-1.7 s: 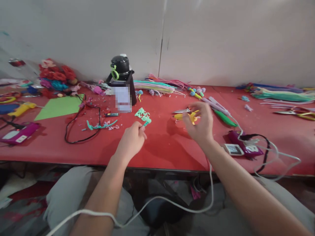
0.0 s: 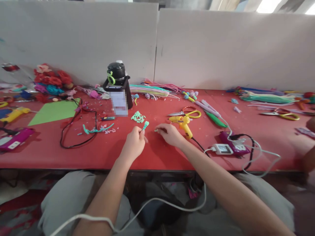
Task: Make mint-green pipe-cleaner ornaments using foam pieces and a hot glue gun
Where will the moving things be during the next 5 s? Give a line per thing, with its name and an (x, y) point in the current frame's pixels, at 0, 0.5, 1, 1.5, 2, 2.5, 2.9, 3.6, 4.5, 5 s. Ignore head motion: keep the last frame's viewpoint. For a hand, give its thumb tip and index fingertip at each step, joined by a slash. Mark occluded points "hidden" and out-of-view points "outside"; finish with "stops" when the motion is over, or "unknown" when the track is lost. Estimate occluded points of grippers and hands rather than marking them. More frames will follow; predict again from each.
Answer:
mint-green pipe-cleaner ornament: (145, 126) (155, 128) (161, 131) (160, 131) (159, 131) (159, 130) (162, 132) stops
left hand: (143, 131)/(143, 135) (157, 133)/(157, 138) (162, 136)/(162, 141) (163, 137)/(161, 142) (164, 137)/(161, 143) (158, 134)/(159, 139) (161, 136)/(161, 141) (163, 137)/(163, 142) stops
right hand: (158, 131)/(155, 130) (164, 136)/(163, 137) (163, 135)/(163, 139) (163, 136)/(163, 141) (163, 136)/(164, 142) (167, 134)/(167, 138) (168, 133)/(168, 136) (168, 133)/(168, 136) (171, 133)/(171, 133) (169, 134)/(168, 135)

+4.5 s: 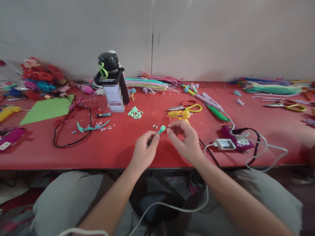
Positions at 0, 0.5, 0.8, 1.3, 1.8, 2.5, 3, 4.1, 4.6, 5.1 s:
left hand: (160, 134)/(161, 139) (160, 134)/(162, 139) (160, 134)/(161, 139) (160, 135)/(161, 139) (160, 134)/(161, 139) (161, 135)/(161, 141) (161, 135)/(161, 142) (163, 135)/(163, 141) (156, 131)/(158, 138) (155, 131)/(154, 137)
right hand: (169, 129)/(169, 130) (167, 131)/(166, 132) (166, 131)/(166, 131) (166, 130)/(168, 134) (167, 130)/(168, 134) (167, 129)/(168, 133) (168, 129)/(169, 131) (166, 133)/(166, 132) (182, 125)/(195, 135) (175, 124)/(182, 127)

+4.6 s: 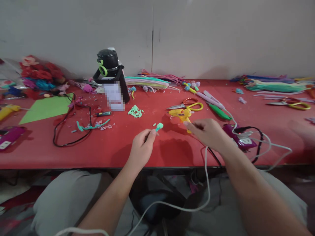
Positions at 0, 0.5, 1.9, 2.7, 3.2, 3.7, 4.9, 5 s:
yellow hot glue gun: (183, 115) (180, 116) (176, 134) (176, 134) (179, 131) (187, 117) stops
mint-green pipe-cleaner ornament: (158, 127) (156, 127) (150, 126) (150, 126) (148, 126) (146, 124) (146, 123) (148, 124)
small mint-green foam piece: (155, 124) (155, 124) (155, 124) (155, 124) (155, 124) (155, 124) (155, 134) (155, 135)
left hand: (156, 130)/(158, 137) (155, 130)/(154, 136) (148, 129)/(147, 137) (148, 129)/(147, 136) (146, 127)/(146, 136) (145, 127)/(145, 134) (145, 127)/(146, 134) (148, 128)/(148, 136)
right hand: (183, 123)/(196, 134) (175, 123)/(183, 126) (164, 138)/(163, 138) (165, 138)/(163, 138) (168, 134)/(165, 131) (180, 116)/(188, 110) (155, 129)/(156, 133) (157, 134)/(158, 137)

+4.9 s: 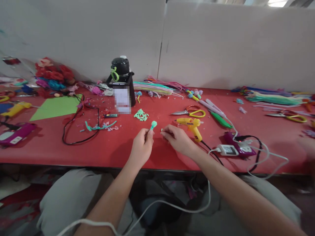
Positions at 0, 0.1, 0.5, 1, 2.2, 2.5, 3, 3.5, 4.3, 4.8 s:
mint-green pipe-cleaner ornament: (153, 126) (155, 127) (162, 132) (164, 133) (167, 134) (167, 134) (168, 135) (169, 136) (166, 138) (166, 140)
small mint-green foam piece: (162, 137) (162, 137) (165, 139) hidden (170, 135) (170, 135) hidden hidden hidden hidden
left hand: (152, 130)/(153, 136) (155, 131)/(155, 138) (163, 137)/(162, 144) (167, 136)/(163, 145) (167, 138)/(163, 146) (168, 139)/(163, 146) (168, 139)/(164, 147) (168, 140)/(165, 148) (164, 137)/(164, 143) (164, 138)/(159, 148)
right hand: (162, 132)/(162, 136) (163, 137)/(164, 140) (166, 139)/(168, 143) (166, 138)/(168, 145) (171, 134)/(172, 138) (171, 134)/(172, 138) (173, 134)/(174, 135) (172, 138)/(170, 134) (172, 139)/(168, 138) (173, 139)/(169, 138)

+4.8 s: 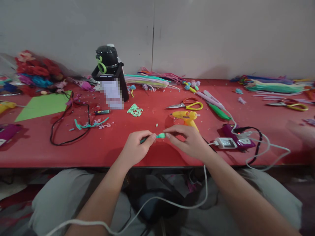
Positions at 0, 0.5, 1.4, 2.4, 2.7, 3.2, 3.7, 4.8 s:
yellow hot glue gun: (188, 117) (188, 117) (188, 117) (188, 117) (188, 117) (188, 117) (188, 117) (170, 127)
mint-green pipe-cleaner ornament: (159, 136) (159, 137) (159, 136) (160, 137) (160, 136) (160, 136) (152, 131) (147, 127)
left hand: (157, 135)/(152, 146) (156, 135)/(150, 147) (157, 135)/(154, 143) (158, 138)/(156, 144) (157, 136)/(155, 144) (156, 136)/(154, 144) (149, 132)/(148, 137) (144, 129)/(143, 135)
right hand: (167, 135)/(162, 135) (166, 138)/(161, 137) (166, 135)/(162, 131) (163, 139)/(161, 136) (164, 141)/(160, 135) (165, 137)/(162, 135) (184, 129)/(198, 131) (164, 134)/(169, 139)

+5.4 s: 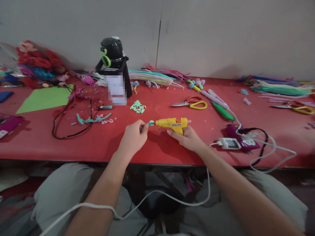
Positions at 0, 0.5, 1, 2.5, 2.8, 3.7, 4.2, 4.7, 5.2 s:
yellow hot glue gun: (174, 125) (174, 124) (191, 111) stops
mint-green pipe-cleaner ornament: (150, 123) (148, 122) (148, 122) (161, 123) (161, 124) (160, 123) (163, 125) stops
small mint-green foam piece: (161, 122) (161, 122) (161, 122) (162, 132) (163, 130) (168, 125) (167, 124) hidden hidden
left hand: (147, 125)/(146, 131) (144, 124)/(143, 131) (144, 124)/(143, 131) (159, 127)/(157, 133) (159, 128)/(158, 136) stops
right hand: (168, 131)/(171, 137) (168, 131)/(173, 137) (184, 116)/(194, 113) (163, 131)/(164, 135) (162, 132)/(163, 136) (170, 125)/(169, 127) (169, 124)/(170, 129) (168, 125)/(169, 131) (169, 125)/(170, 125)

